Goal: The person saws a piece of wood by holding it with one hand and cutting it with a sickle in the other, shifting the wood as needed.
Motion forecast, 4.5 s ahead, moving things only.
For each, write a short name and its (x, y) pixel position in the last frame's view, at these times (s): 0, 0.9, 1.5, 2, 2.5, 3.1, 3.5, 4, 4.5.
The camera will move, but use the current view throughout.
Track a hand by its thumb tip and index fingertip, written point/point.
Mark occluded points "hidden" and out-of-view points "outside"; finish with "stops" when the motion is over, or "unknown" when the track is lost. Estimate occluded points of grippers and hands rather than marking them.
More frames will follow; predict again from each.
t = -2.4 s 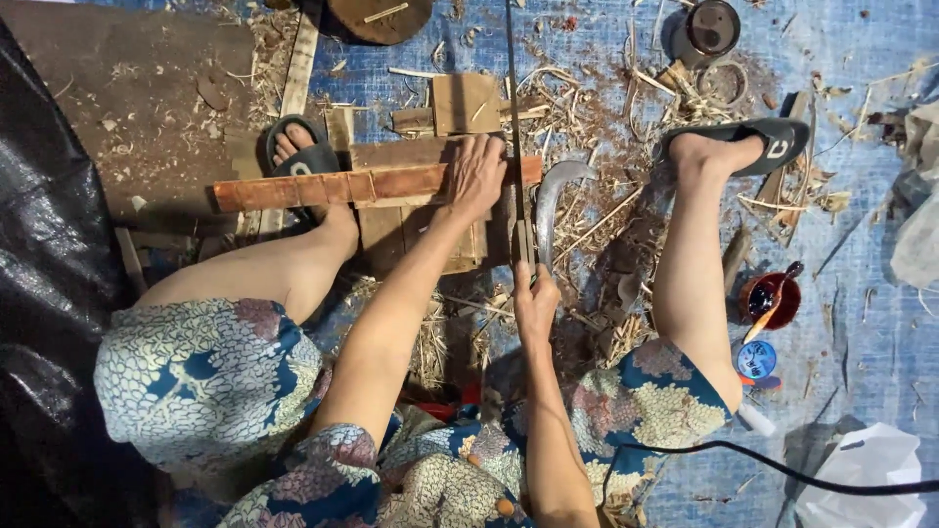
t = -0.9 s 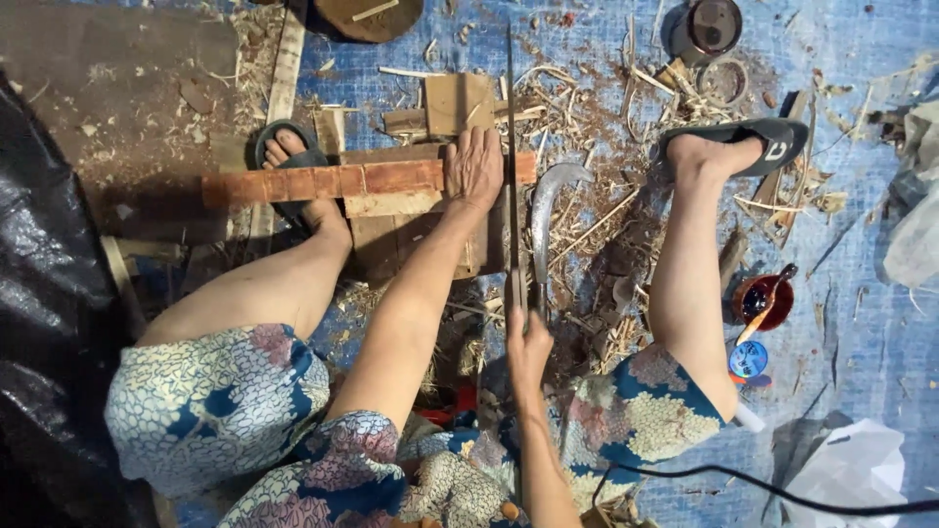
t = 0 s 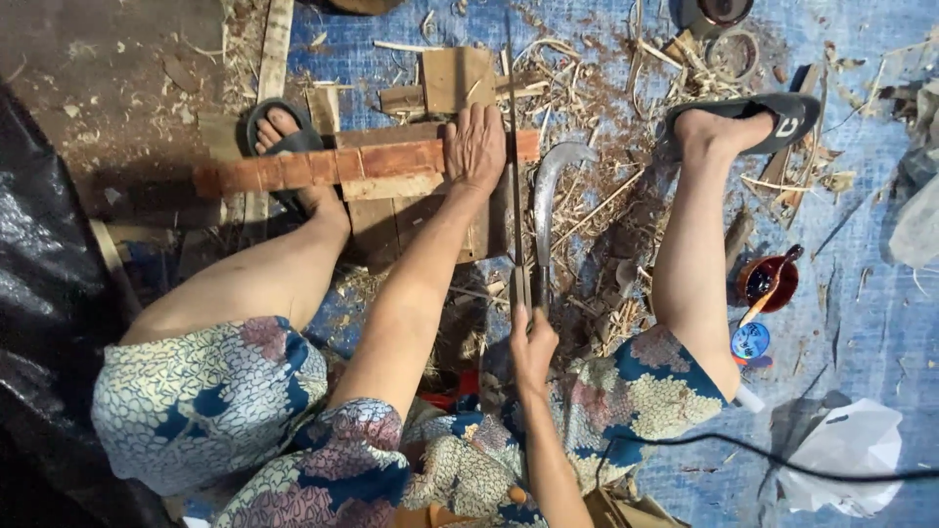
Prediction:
long hand saw: (515, 182) (523, 182) (523, 131) (525, 179) (525, 191) (540, 216) (537, 212) (537, 208) (528, 195)
left hand: (497, 123)/(493, 127) (501, 127)/(496, 126) (500, 128)/(499, 123) (502, 119)/(495, 117) (499, 124)/(494, 124) (477, 160)/(503, 137) (483, 149)/(505, 128) (502, 158)/(513, 149) (510, 137)/(503, 129)
right hand: (519, 307)/(519, 326) (527, 306)/(530, 315) (527, 242)/(527, 267) (543, 300)/(542, 302) (538, 310)/(550, 304) (562, 303)/(551, 295) (551, 319)/(546, 305) (563, 322)/(544, 337) (541, 315)/(526, 326)

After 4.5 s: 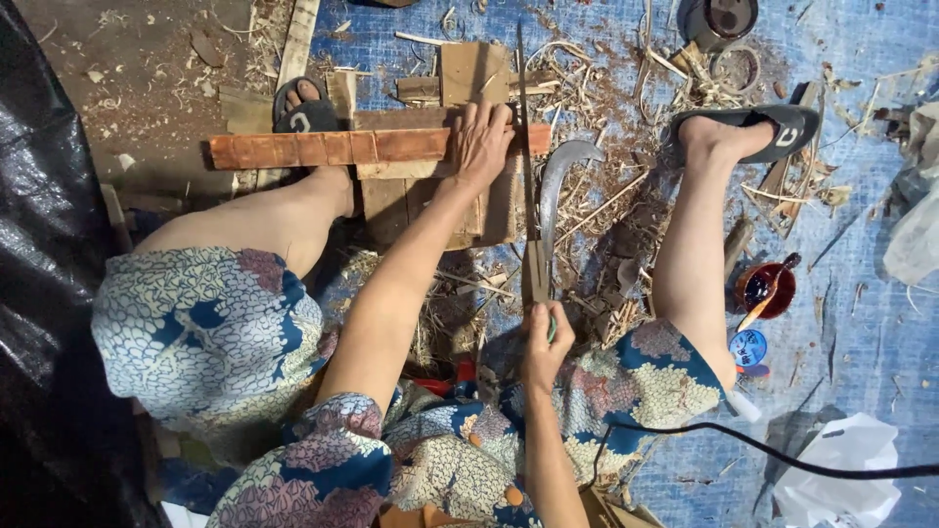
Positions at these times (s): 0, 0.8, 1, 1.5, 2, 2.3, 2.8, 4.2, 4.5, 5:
long hand saw: (528, 183) (521, 170) (519, 167) (557, 178) (526, 129) (523, 121) (522, 112) (518, 114) (517, 99) (516, 102)
left hand: (511, 129)/(505, 121) (505, 106)/(500, 106) (506, 105)/(502, 101) (506, 105)/(501, 102) (498, 106)/(493, 103) (500, 112)/(494, 93) (498, 116)/(492, 93) (495, 108)/(493, 102) stops
right hand: (537, 301)/(521, 313) (514, 289)/(511, 308) (509, 284)/(508, 300) (536, 303)/(530, 321) (528, 241)/(520, 255) (526, 231)/(518, 248) (531, 225)/(524, 245) (525, 224)/(519, 247) (528, 208)/(532, 238) (527, 212)/(523, 237)

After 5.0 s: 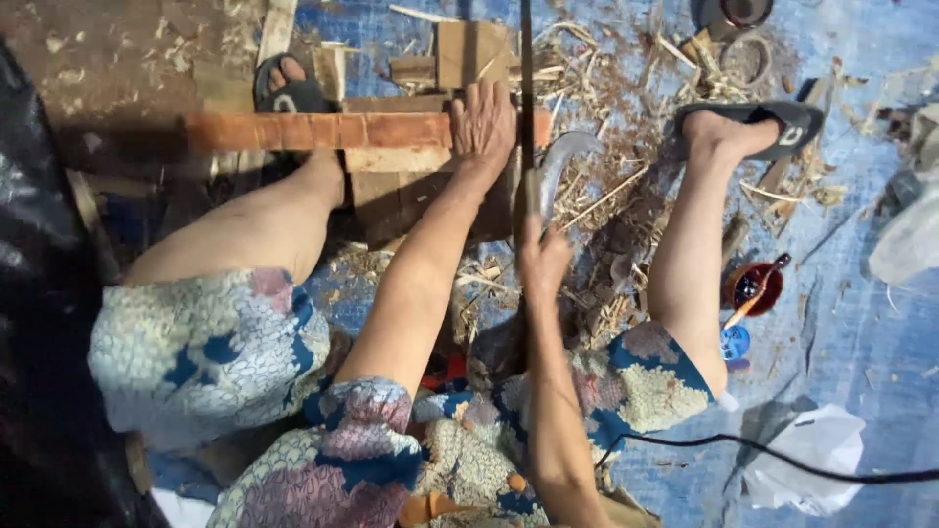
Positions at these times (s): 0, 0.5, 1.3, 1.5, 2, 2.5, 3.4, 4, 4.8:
reddish-brown wooden strip: (368, 131) (371, 131) (372, 139) (368, 136) (373, 143) (370, 140) (378, 131) (375, 157) (388, 141)
long hand saw: (528, 103) (527, 157) (529, 104) (525, 174) (528, 165) (529, 131) (544, 103) (546, 134) (553, 125)
left hand: (503, 104)/(499, 97) (514, 117)/(506, 113) (510, 114)/(503, 116) (512, 114)/(502, 114) (511, 114)/(503, 115) (511, 117)/(505, 116) (517, 134)/(510, 121) (512, 169)/(511, 158) (525, 150)/(520, 143)
right hand: (534, 216)/(528, 240) (520, 277)/(509, 295) (532, 226)/(531, 248) (513, 301)/(514, 320) (520, 290)/(521, 306) (526, 252)/(528, 266) (527, 233)/(522, 256) (531, 268)/(527, 284) (541, 254)/(536, 273)

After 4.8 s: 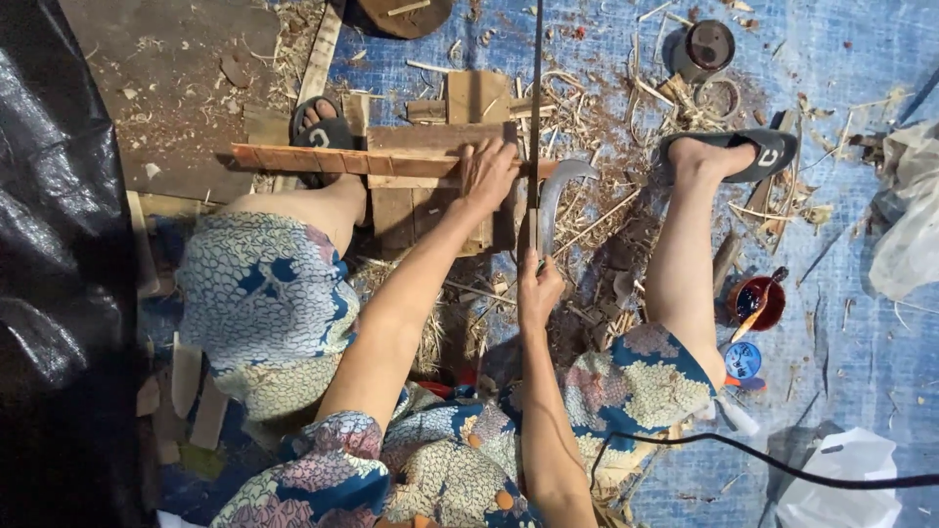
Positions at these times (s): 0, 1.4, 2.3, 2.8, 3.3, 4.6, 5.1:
reddish-brown wooden strip: (393, 164) (384, 163) (382, 163) (382, 157) (380, 146) (390, 170) (396, 179)
long hand saw: (534, 135) (520, 127) (515, 114) (517, 116) (519, 156) (532, 175) (534, 182)
left hand: (515, 167)/(510, 161) (502, 132)/(497, 137) (501, 128)/(494, 134) (500, 126)/(495, 130) (504, 123)/(498, 127) (516, 164)/(511, 159) (513, 173)/(516, 165)
right hand: (532, 251)/(530, 271) (521, 236)/(521, 256) (525, 217)/(524, 244) (514, 223)/(516, 237) (513, 269)/(510, 291) (530, 289)/(523, 311) (534, 295)/(527, 317)

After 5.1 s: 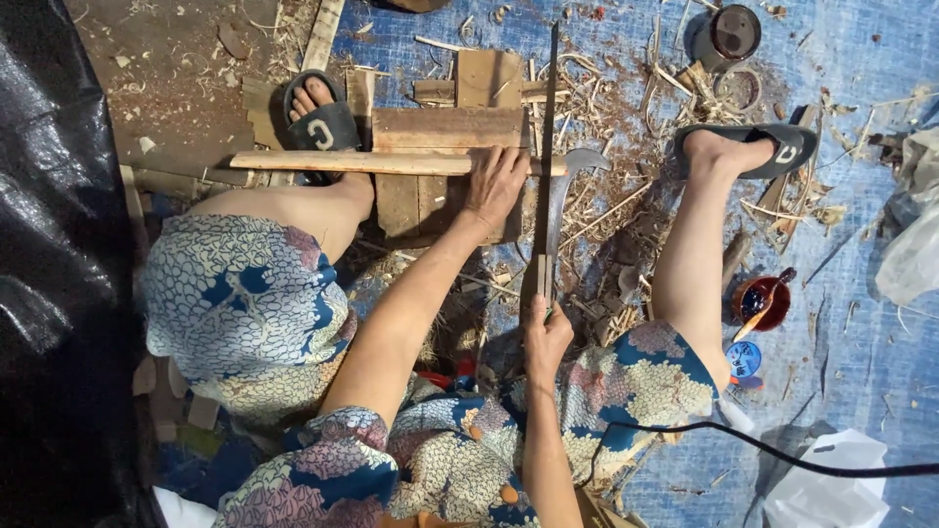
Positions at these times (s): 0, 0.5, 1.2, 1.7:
long hand saw: (544, 176) (544, 161) (531, 158) (530, 177)
left hand: (522, 162)/(526, 155) (535, 150)/(523, 146) (519, 112)/(507, 111) (516, 117)/(507, 124)
right hand: (537, 295)/(529, 317) (537, 280)/(529, 301) (527, 279)/(520, 302) (534, 295)/(525, 321)

